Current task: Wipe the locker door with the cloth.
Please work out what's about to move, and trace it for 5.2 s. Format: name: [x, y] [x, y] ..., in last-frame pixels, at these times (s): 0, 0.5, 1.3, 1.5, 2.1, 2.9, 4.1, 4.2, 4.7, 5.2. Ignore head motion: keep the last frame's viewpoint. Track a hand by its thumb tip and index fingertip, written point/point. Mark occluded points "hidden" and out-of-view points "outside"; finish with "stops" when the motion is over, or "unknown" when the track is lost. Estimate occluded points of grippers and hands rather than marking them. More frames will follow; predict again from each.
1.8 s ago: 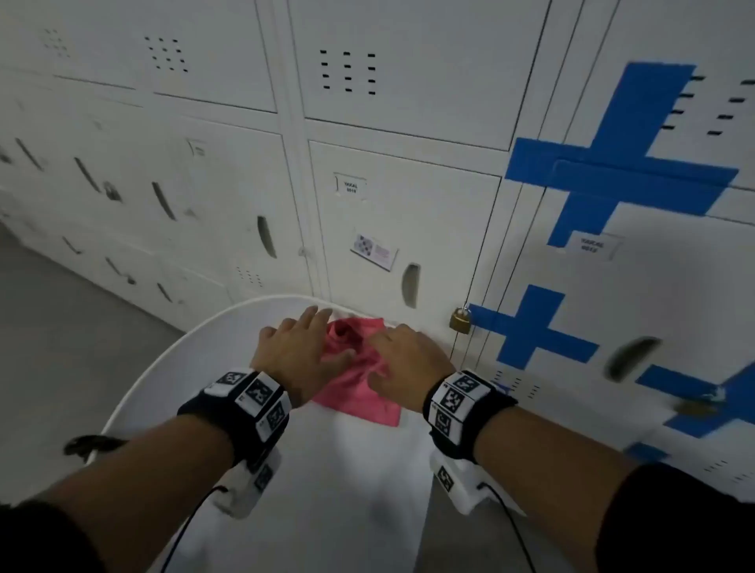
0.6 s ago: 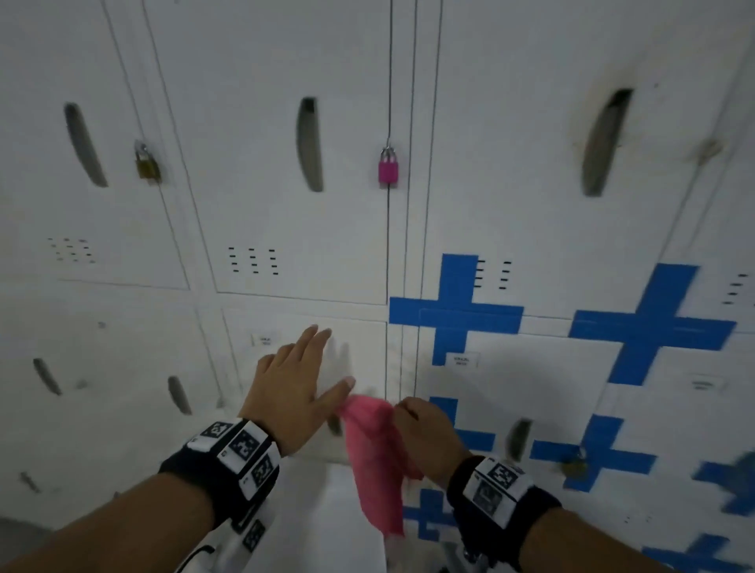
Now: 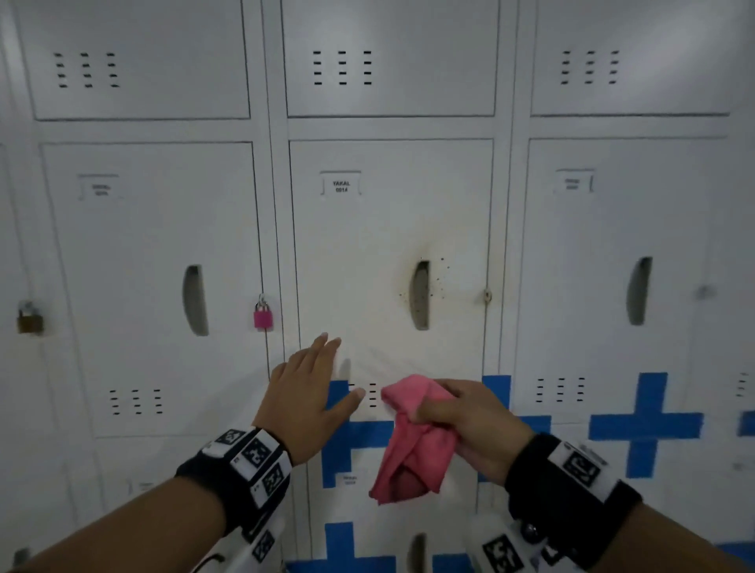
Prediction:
pink cloth: [414, 439] [494, 257] [459, 261] [458, 267] [460, 308] [436, 285] [424, 258] [421, 261] [422, 307] [420, 263]
left hand: [360, 389]/[338, 336] [392, 345]/[361, 291] [390, 324]/[355, 272] [393, 326]/[356, 273] [380, 335]/[356, 272] [378, 335]/[357, 271] [370, 331]/[342, 257] [370, 331]/[342, 256] [358, 328]/[339, 254] [356, 329]/[341, 255]
right hand: [414, 422]/[407, 400] [507, 223]/[491, 226] [438, 284]/[447, 240] [443, 299]/[445, 255] [452, 320]/[447, 291] [427, 304]/[406, 281] [433, 267]/[440, 221] [421, 273]/[419, 227] [414, 335]/[391, 323] [420, 272]/[408, 229]

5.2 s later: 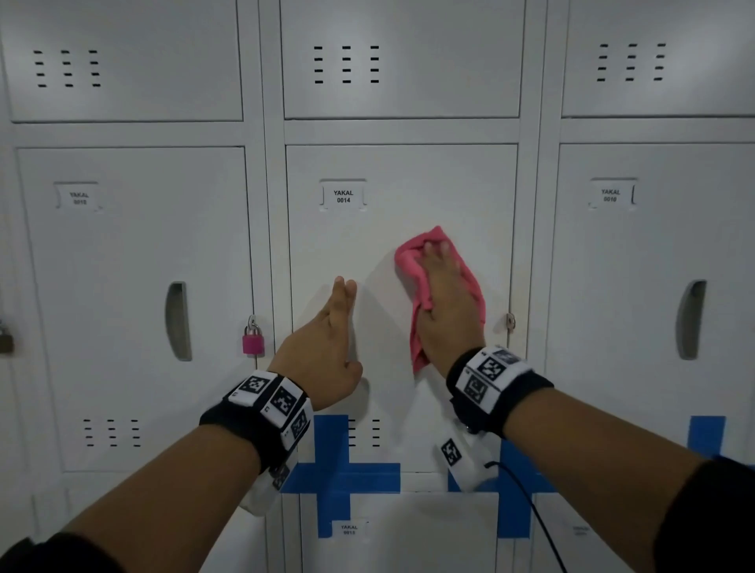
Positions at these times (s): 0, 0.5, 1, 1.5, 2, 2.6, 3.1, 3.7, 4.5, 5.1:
pink cloth: [434, 284] [417, 356] [483, 275] [469, 342] [461, 293] [453, 360] [469, 273] [470, 388] [458, 321] [466, 325]
left hand: [359, 358]/[342, 273] [355, 348]/[352, 280] [370, 328]/[365, 268] [369, 328]/[365, 269] [368, 328]/[365, 269] [364, 328]/[364, 268] stops
right hand: [433, 293]/[421, 243] [400, 390]/[376, 378] [476, 294]/[457, 252] [456, 373]/[437, 329] [472, 287]/[466, 250] [436, 396]/[413, 385] [484, 276]/[464, 234] [453, 421]/[428, 381] [442, 349]/[428, 298] [478, 335]/[475, 280]

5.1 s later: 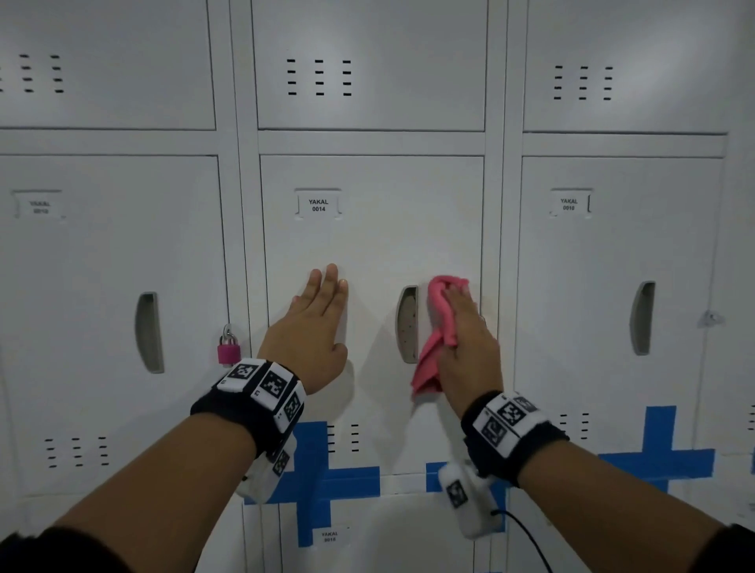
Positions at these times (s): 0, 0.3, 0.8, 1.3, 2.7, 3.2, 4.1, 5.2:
pink cloth: [440, 328] [406, 318] [416, 329] [431, 360] [415, 375] [445, 332] [440, 348] [439, 354]
right hand: [451, 338]/[447, 285] [395, 336]/[394, 286] [388, 362]/[410, 313] [413, 380]/[405, 357] [397, 371]/[395, 362] [472, 304]/[464, 305] [441, 382]/[426, 366] [393, 370]/[397, 369]

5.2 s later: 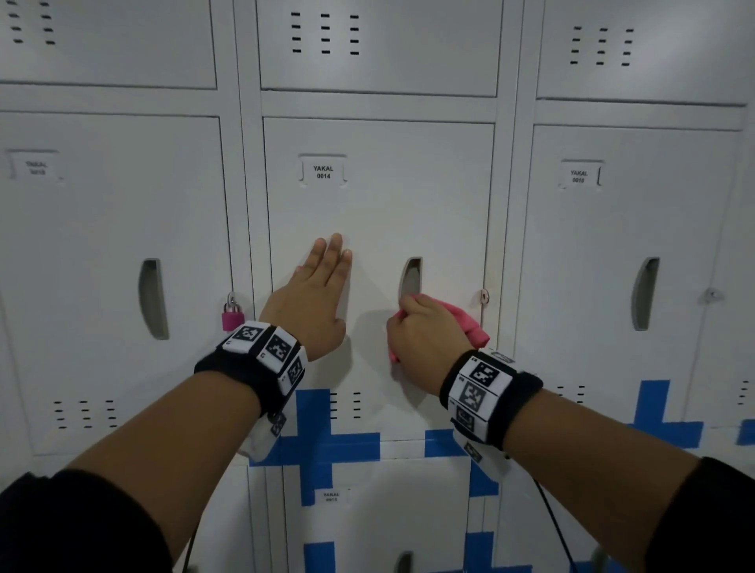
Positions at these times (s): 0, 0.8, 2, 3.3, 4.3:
pink cloth: [442, 325] [469, 261] [435, 246] [446, 314] [440, 287]
right hand: [397, 340]/[401, 339] [493, 245]/[486, 221] [443, 230]/[440, 202] [423, 357]/[412, 312] [424, 318]/[419, 309]

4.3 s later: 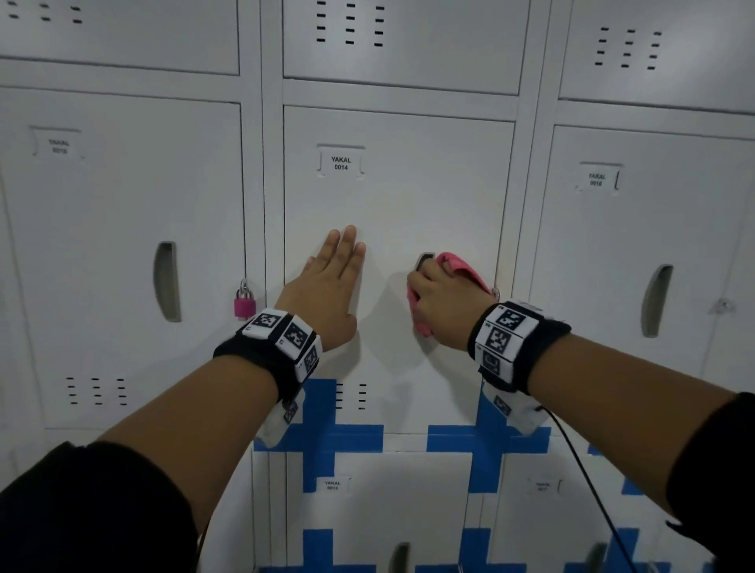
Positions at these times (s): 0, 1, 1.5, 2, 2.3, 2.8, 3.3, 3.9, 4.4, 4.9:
pink cloth: [451, 284] [431, 308] [460, 320] [409, 319] [450, 336] [422, 264] [439, 236] [452, 345] [441, 276] [439, 304]
left hand: [347, 308]/[358, 240] [349, 312]/[358, 241] [339, 310]/[359, 241] [337, 302]/[361, 238] [327, 300]/[364, 237] [333, 301]/[364, 235] [330, 300]/[362, 234] [330, 301]/[360, 236] stops
right hand: [434, 314]/[429, 305] [415, 347]/[401, 300] [441, 346]/[438, 302] [393, 355]/[368, 329] [438, 373]/[414, 343] [396, 296]/[387, 254] [420, 269]/[412, 225] [433, 382]/[424, 334] [431, 313]/[436, 278] [421, 329]/[413, 311]

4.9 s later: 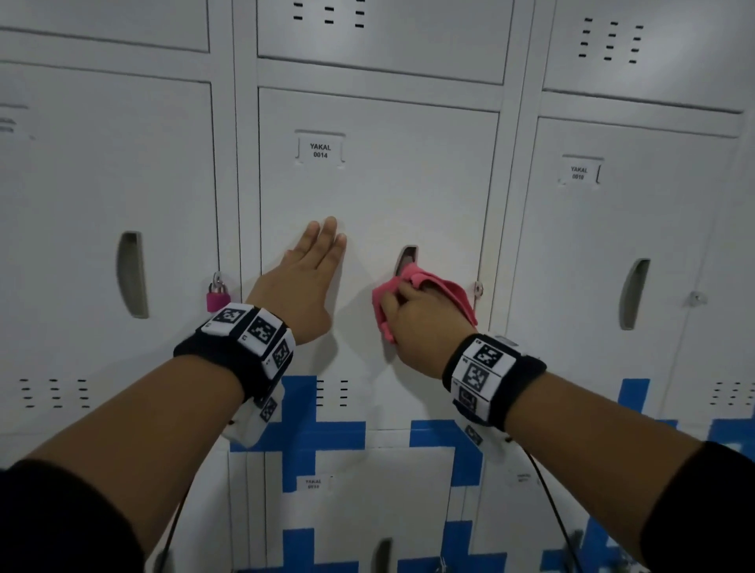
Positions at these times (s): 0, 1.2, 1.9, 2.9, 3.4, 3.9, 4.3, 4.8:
pink cloth: [422, 298] [401, 319] [433, 236] [433, 252] [385, 308] [419, 299] [425, 297] [433, 324]
left hand: [312, 300]/[338, 230] [316, 298]/[340, 231] [309, 300]/[339, 230] [309, 297]/[341, 229] [339, 294]/[341, 230] [309, 297]/[342, 226] stops
right hand: [403, 324]/[396, 306] [392, 354]/[371, 333] [412, 270]/[404, 239] [415, 281]/[410, 247] [372, 340]/[354, 314] [404, 333]/[395, 294] [392, 329]/[394, 300] [421, 366]/[409, 333]

